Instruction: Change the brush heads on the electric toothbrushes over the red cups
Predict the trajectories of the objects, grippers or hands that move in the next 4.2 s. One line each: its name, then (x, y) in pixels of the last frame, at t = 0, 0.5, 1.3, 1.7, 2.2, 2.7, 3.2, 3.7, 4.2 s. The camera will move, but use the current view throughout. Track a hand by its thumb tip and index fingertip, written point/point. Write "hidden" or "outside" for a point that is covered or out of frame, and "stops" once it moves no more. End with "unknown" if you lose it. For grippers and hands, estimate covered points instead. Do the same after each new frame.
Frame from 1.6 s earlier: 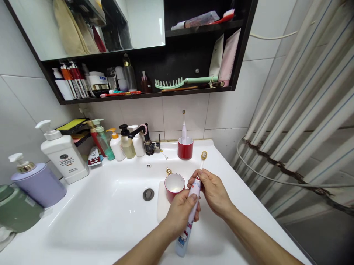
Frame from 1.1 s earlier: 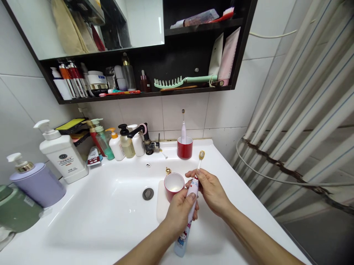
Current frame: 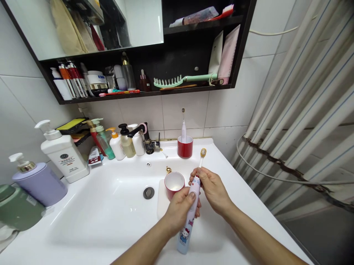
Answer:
Hello Kitty electric toothbrush handle: (190, 215) (190, 213) (184, 189) (174, 170) (176, 176) (211, 144) (204, 137) (207, 136) (207, 136)
pink-blue gradient electric toothbrush handle: (184, 135) (184, 135) (184, 135) (184, 135) (184, 135) (184, 135) (184, 135) (184, 151) (184, 161)
red cup with gold ornament: (174, 185) (174, 185) (174, 185) (174, 185) (180, 195) (213, 160) (206, 149) stops
red cup with gold ornament: (185, 147) (185, 147) (185, 147) (185, 147) (185, 147) (185, 147) (185, 144) (189, 167) (185, 192)
white brush head with yellow bristles: (201, 160) (200, 158) (192, 146) (176, 138) (176, 148) (214, 118) (205, 115) (209, 115) (209, 115)
white brush head with yellow bristles: (184, 116) (184, 116) (184, 116) (184, 116) (184, 116) (184, 116) (184, 116) (185, 128) (184, 133)
left hand: (193, 191)/(197, 201) (193, 191)/(198, 199) (184, 182)/(185, 178) (173, 174)/(174, 169) (175, 195)/(180, 195) (209, 159)/(210, 158) (199, 146)/(199, 140) (186, 169)/(187, 168) (184, 194)/(183, 192)
right hand: (197, 169)/(191, 177) (196, 170)/(188, 175) (187, 165)/(183, 164) (172, 154)/(170, 154) (175, 161)/(172, 163) (211, 131)/(207, 133) (204, 125)/(203, 127) (190, 145)/(192, 139) (188, 160)/(188, 151)

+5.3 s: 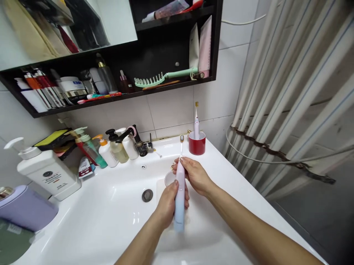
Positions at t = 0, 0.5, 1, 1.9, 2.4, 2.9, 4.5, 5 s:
pink-blue gradient electric toothbrush handle: (180, 197) (181, 198) (182, 201) (183, 205) (165, 189) (165, 188) (163, 192) (150, 195)
red cup with gold ornament: (172, 181) (172, 181) (172, 181) (172, 181) (172, 181) (172, 181) (172, 181) (167, 188)
white brush head with yellow bristles: (181, 146) (183, 147) (184, 148) (186, 148) (166, 152) (158, 149) (161, 151) (161, 151)
left hand: (177, 180)/(187, 192) (179, 183)/(183, 195) (177, 182)/(186, 194) (178, 184)/(189, 196) (156, 171)/(166, 180) (154, 170)/(165, 178) (156, 177)/(164, 183) (143, 185)/(150, 192)
right hand: (182, 158)/(176, 162) (180, 158)/(177, 163) (182, 160)/(179, 164) (185, 156)/(183, 159) (165, 151)/(165, 152) (156, 151)/(157, 150) (169, 163)/(172, 175) (164, 177)/(167, 178)

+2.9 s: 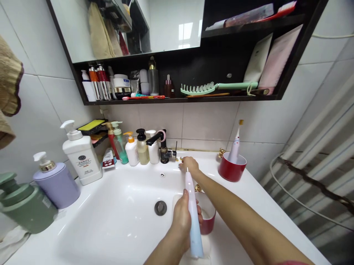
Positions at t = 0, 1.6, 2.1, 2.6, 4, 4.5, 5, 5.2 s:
pink-blue gradient electric toothbrush handle: (193, 213) (185, 215) (166, 212) (159, 199) (165, 195) (180, 201) (206, 230) (213, 241)
red cup with gold ornament: (205, 213) (205, 213) (206, 220) (191, 217) (193, 215) stops
white brush head with yellow bristles: hidden hidden hidden hidden hidden (208, 184) (218, 200) (242, 187)
left hand: (185, 188)/(196, 202) (182, 195)/(188, 204) (162, 198)/(168, 207) (154, 187)/(162, 192) (161, 181)/(168, 185) (176, 181)/(187, 191) (200, 201)/(214, 211) (211, 211)/(227, 225)
right hand: (181, 162)/(181, 161) (196, 182)/(197, 197) (190, 198)/(193, 200) (171, 198)/(176, 195) (189, 194)/(188, 191) (217, 188)/(214, 185) (223, 200)/(214, 200) (246, 187)/(235, 190)

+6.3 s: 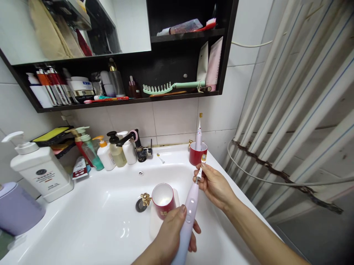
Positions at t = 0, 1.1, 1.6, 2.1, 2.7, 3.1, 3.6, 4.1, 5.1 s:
pink-blue gradient electric toothbrush handle: (188, 223) (187, 223) (186, 224) (168, 176) (164, 189) (175, 150) (177, 137) (174, 139) (173, 138)
red cup with gold ornament: (164, 200) (164, 200) (164, 200) (164, 200) (165, 207) (178, 168) (180, 152) stops
white brush head with yellow bristles: (201, 167) (195, 165) (192, 165) (184, 131) (160, 157) (170, 126) (173, 119) (169, 119) (169, 121)
left hand: (183, 203)/(198, 229) (180, 203)/(196, 227) (182, 203)/(194, 223) (159, 189)/(163, 188) (162, 210)/(167, 207) (177, 168)/(179, 165) (179, 153)/(181, 152) (175, 150)/(165, 135) (172, 135)/(168, 131)
right hand: (201, 163)/(199, 167) (193, 168)/(190, 176) (190, 171)/(186, 180) (169, 164)/(168, 159) (162, 178)/(160, 180) (181, 154)/(180, 147) (184, 154)/(182, 146) (188, 152)/(192, 139) (181, 149)/(180, 151)

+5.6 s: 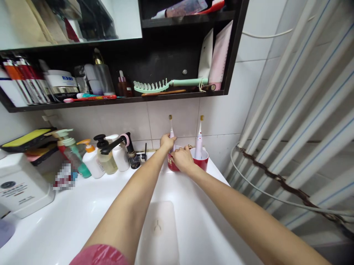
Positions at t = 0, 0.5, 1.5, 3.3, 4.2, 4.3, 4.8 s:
Hello Kitty electric toothbrush handle: (199, 147) (199, 147) (199, 147) (178, 193) (142, 196) (137, 248) outside
red cup with gold ornament: (200, 160) (200, 160) (200, 160) (176, 224) (161, 228) (157, 220) (157, 220)
white brush head with yellow bristles: (201, 124) (201, 124) (201, 124) (179, 156) (113, 152) (122, 169) (164, 190)
left hand: (176, 138)/(174, 136) (175, 143)/(173, 140) (185, 179)/(163, 141) (148, 239)/(145, 230) (132, 184)/(138, 180) (127, 205)/(137, 197) (156, 226)/(171, 235)
right hand: (171, 156)/(173, 160) (181, 157)/(180, 150) (189, 178)/(202, 142) (182, 226)/(183, 224) (168, 234)/(166, 228) (168, 225)/(166, 215) (163, 204)/(160, 211)

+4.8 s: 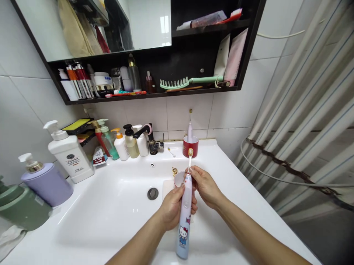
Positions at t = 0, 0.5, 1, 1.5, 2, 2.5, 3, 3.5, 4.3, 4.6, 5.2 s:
Hello Kitty electric toothbrush handle: (185, 216) (184, 210) (187, 214) (176, 205) (174, 198) (181, 209) (187, 214) (186, 215) (189, 216) (189, 215) (193, 215)
white brush head with yellow bristles: (190, 160) (194, 160) (195, 159) (175, 154) (170, 153) stops
white brush head with yellow bristles: (171, 152) (171, 152) (171, 152) (171, 152) (171, 152) (193, 152) (203, 163) (201, 162) (200, 161) (199, 162) (199, 159)
left hand: (185, 184)/(195, 191) (188, 186)/(192, 197) (186, 187)/(194, 195) (173, 176)/(181, 181) (170, 173)/(178, 179) (177, 182)/(187, 191) (189, 190)/(195, 200) (189, 189)/(196, 199) (191, 192)/(199, 201) (191, 190)/(199, 199) (193, 195)/(201, 199)
right hand: (189, 169)/(187, 175) (191, 169)/(190, 174) (192, 167)/(190, 172) (178, 157)/(177, 159) (170, 151)/(171, 149) (185, 155)/(185, 160) (199, 164)/(200, 171) (196, 167)/(199, 174) (196, 167)/(196, 177) (195, 168)/(193, 178) (196, 167)/(193, 174)

